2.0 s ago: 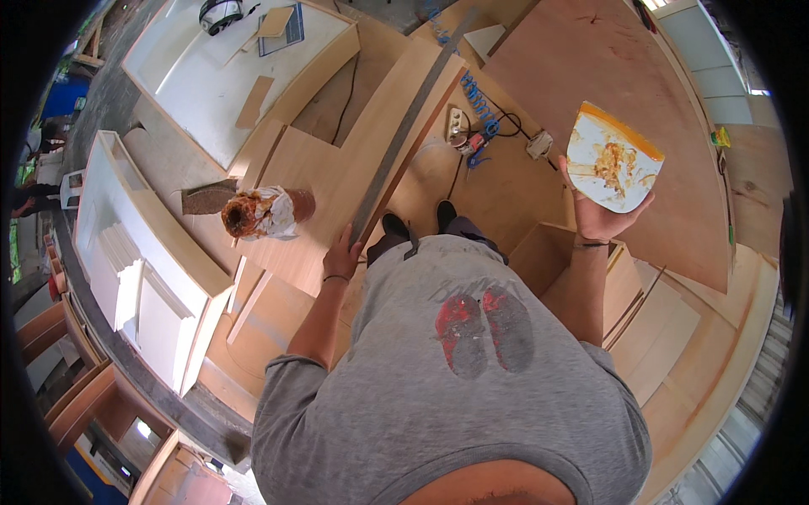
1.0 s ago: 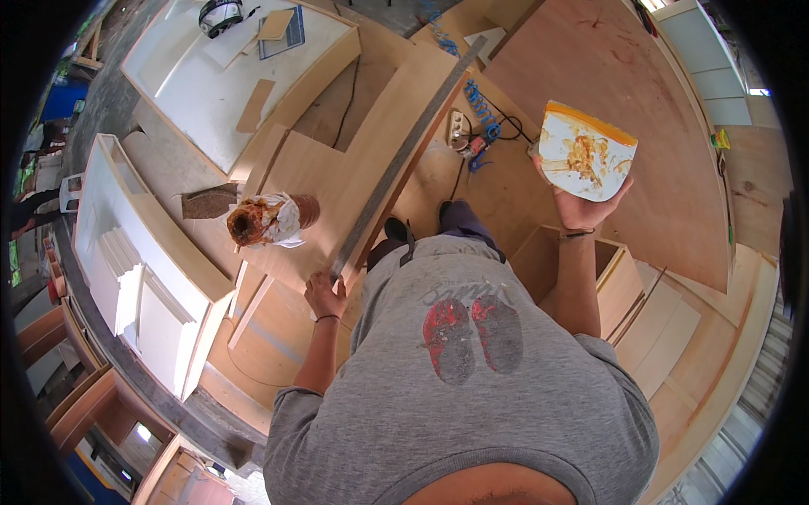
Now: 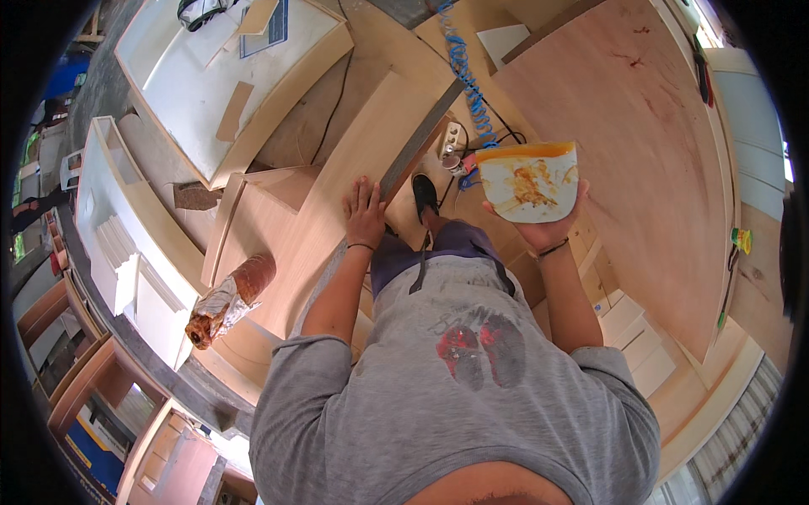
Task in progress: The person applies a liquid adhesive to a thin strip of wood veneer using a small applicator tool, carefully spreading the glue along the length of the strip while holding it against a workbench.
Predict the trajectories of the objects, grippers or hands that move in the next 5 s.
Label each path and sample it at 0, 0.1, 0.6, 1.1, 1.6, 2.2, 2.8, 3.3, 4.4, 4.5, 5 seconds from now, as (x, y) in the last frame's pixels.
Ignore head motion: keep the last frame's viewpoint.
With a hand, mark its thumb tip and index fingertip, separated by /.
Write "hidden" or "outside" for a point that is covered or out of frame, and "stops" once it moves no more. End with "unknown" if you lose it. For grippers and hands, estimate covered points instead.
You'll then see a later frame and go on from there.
white glue spreader with orange edge: (530, 182) (525, 178) (440, 159) (443, 152) (447, 151) (448, 141) (455, 136) (454, 143) (464, 128) (469, 129) (443, 164)
long dark veneer strip: (389, 184) (391, 192) (391, 195) (401, 189) (408, 174) (408, 175) (408, 177) (404, 184) stops
left hand: (381, 204)/(376, 184) (383, 214)/(378, 193) (382, 218)/(378, 197) (402, 199)/(394, 177) (408, 190)/(401, 172) (407, 191)/(402, 172) (406, 191)/(401, 172) (399, 204)/(393, 186) unknown
right hand: (589, 183)/(535, 150) (585, 177)/(530, 148) (435, 193)/(436, 156) (432, 190)/(433, 157) (438, 190)/(437, 156) (439, 178)/(438, 144) (447, 172)/(445, 140) (443, 179)/(441, 147) (454, 163)/(452, 131) (459, 164)/(459, 133) (434, 204)/(430, 171)

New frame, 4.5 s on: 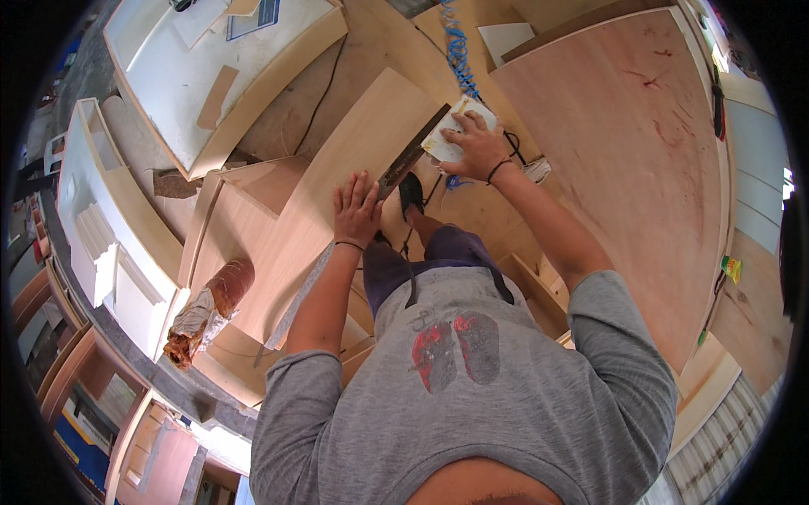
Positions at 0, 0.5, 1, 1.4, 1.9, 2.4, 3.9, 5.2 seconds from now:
white glue spreader with orange edge: (458, 130) (428, 167) (422, 168) (418, 167) (407, 188) (401, 197) (384, 224) (364, 224)
long dark veneer strip: (389, 179) (386, 182) (371, 203) (374, 201) (367, 207) (366, 205) (347, 231) (335, 244)
left hand: (379, 204)/(376, 184) (383, 202)/(375, 184) (362, 225)/(356, 210) (363, 224)/(359, 207) (365, 222)/(355, 208) (365, 223)/(355, 212) (336, 258)/(331, 246) (336, 256)/(329, 247)
right hand: (445, 166)/(446, 133) (415, 209)/(413, 174) (411, 205)/(411, 172) (406, 204)/(405, 170) (396, 229)/(393, 195) (388, 236)/(387, 203) (373, 260)/(370, 230) (354, 259)/(351, 231)

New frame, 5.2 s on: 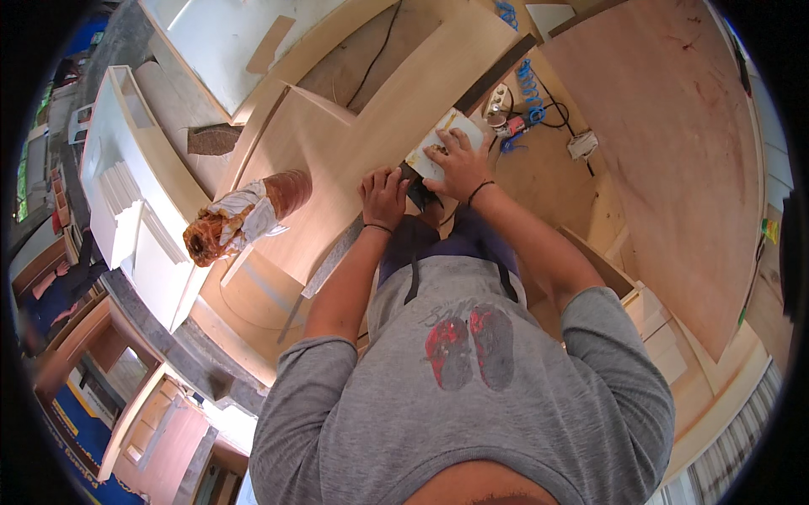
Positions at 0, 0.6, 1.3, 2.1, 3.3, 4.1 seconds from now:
white glue spreader with orange edge: (444, 145) (465, 160) (525, 248) (455, 179) (442, 153) (441, 150)
long dark veneer strip: (406, 169) (410, 169) (427, 127) (418, 160) (404, 175) (407, 174)
left hand: (405, 183)/(399, 172) (402, 190)/(389, 175) (419, 153)/(395, 128) (399, 197)/(389, 180) stops
right hand: (429, 183)/(428, 152) (463, 177)/(466, 153) (545, 255)/(523, 226) (448, 207)/(453, 168) (428, 192)/(430, 159) (429, 187)/(427, 155)

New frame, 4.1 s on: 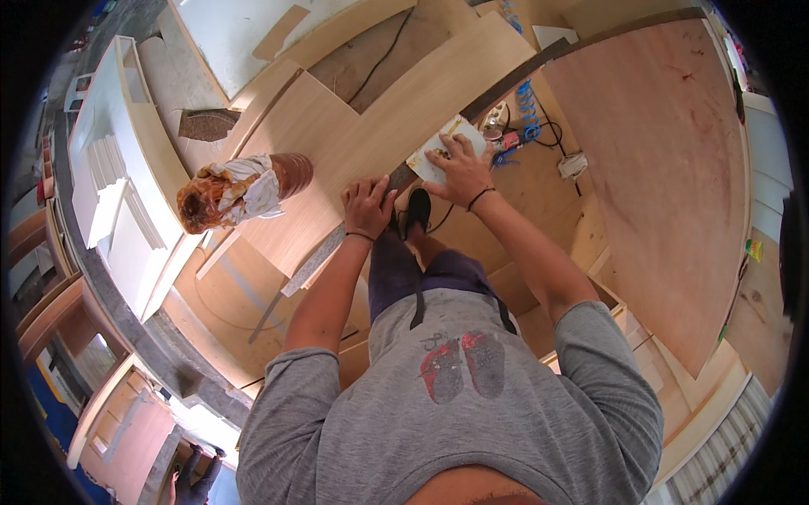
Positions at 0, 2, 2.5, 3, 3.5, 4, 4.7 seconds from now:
white glue spreader with orange edge: (445, 150) (411, 186) (410, 182) (428, 195) (383, 207) (377, 219) (377, 213)
long dark veneer strip: (407, 172) (387, 186) (385, 185) (396, 180) (375, 198) (375, 195) (398, 173)
left hand: (393, 192)/(386, 177) (363, 224)/(357, 213) (364, 223)/(356, 212) (364, 221)/(357, 211) (350, 239)/(344, 223) (339, 252)/(334, 236) (338, 251)/(333, 236)
right hand: (429, 186)/(430, 154) (396, 225)/(399, 190) (395, 221)/(397, 186) (410, 232)/(417, 200) (388, 222)/(380, 203) (364, 255)/(365, 224) (363, 250)/(365, 218)

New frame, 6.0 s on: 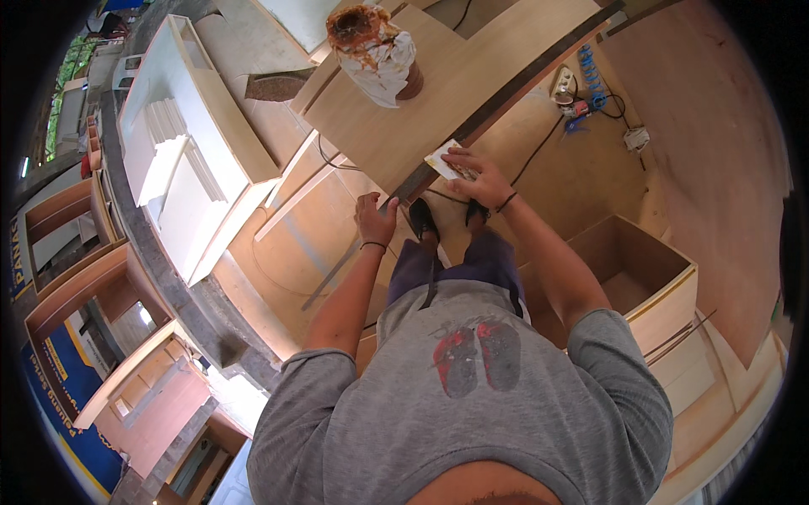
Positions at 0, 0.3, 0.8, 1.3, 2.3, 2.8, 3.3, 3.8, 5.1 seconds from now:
white glue spreader with orange edge: (447, 160) (449, 172) (456, 174) (458, 173) (470, 178) (434, 192) (461, 162) (477, 183) (568, 91)
long dark veneer strip: (464, 134) (464, 131) (462, 140) (461, 141) (469, 142) (477, 134) (499, 103) (499, 121) (530, 45)
left hand: (395, 199)/(379, 195) (402, 195)/(392, 203) (407, 195)/(398, 204) (407, 195)/(399, 204) (408, 193)/(400, 199) (404, 193)/(399, 202) (397, 191)/(391, 200) (404, 197)/(400, 206) (443, 143)/(435, 149)
right hand: (450, 188)/(445, 159) (441, 207)/(440, 175) (444, 211)/(446, 178) (442, 209)/(446, 177) (450, 211)/(456, 179) (429, 227)/(429, 188) (505, 155)/(464, 140) (519, 171)/(479, 157) (623, 100)/(577, 65)

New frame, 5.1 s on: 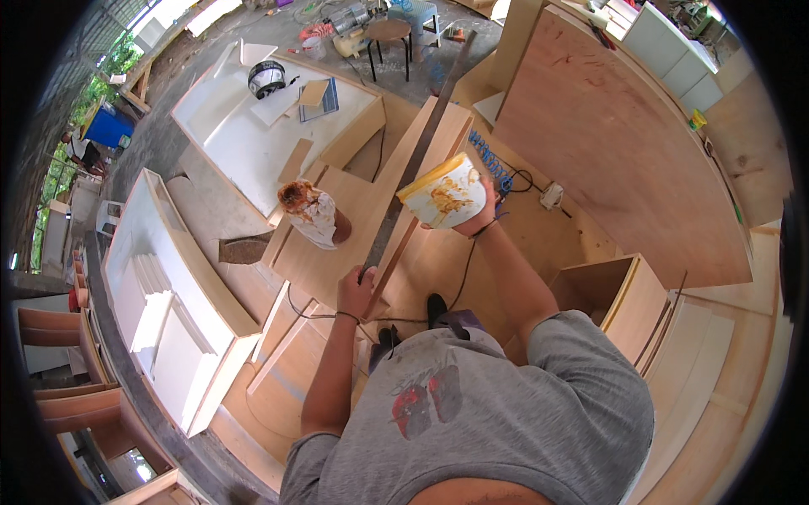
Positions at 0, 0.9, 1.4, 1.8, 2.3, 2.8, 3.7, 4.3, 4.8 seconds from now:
white glue spreader with orange edge: (444, 193) (440, 240) (429, 247) (424, 255) (403, 261) (399, 258) (397, 260) (379, 286) (380, 289)
long dark veneer strip: (411, 172) (401, 235) (392, 242) (392, 251) (388, 261) (386, 265) (386, 268) (396, 250) (381, 279)
left hand: (373, 268)/(370, 275) (380, 284)/(371, 281) (375, 291)/(365, 284) (379, 293)/(368, 284) (381, 297)/(370, 287) (380, 296)/(370, 287) (381, 295)/(371, 286) (380, 296)/(372, 284) (363, 324)/(354, 323)
right hand: (483, 176)/(443, 171) (468, 213)/(434, 219) (453, 223)/(424, 228) (424, 248)/(416, 248) (402, 291)/(394, 264) (401, 289)/(393, 265) (396, 291)/(389, 267) (387, 309)/(378, 285) (386, 312)/(377, 287)

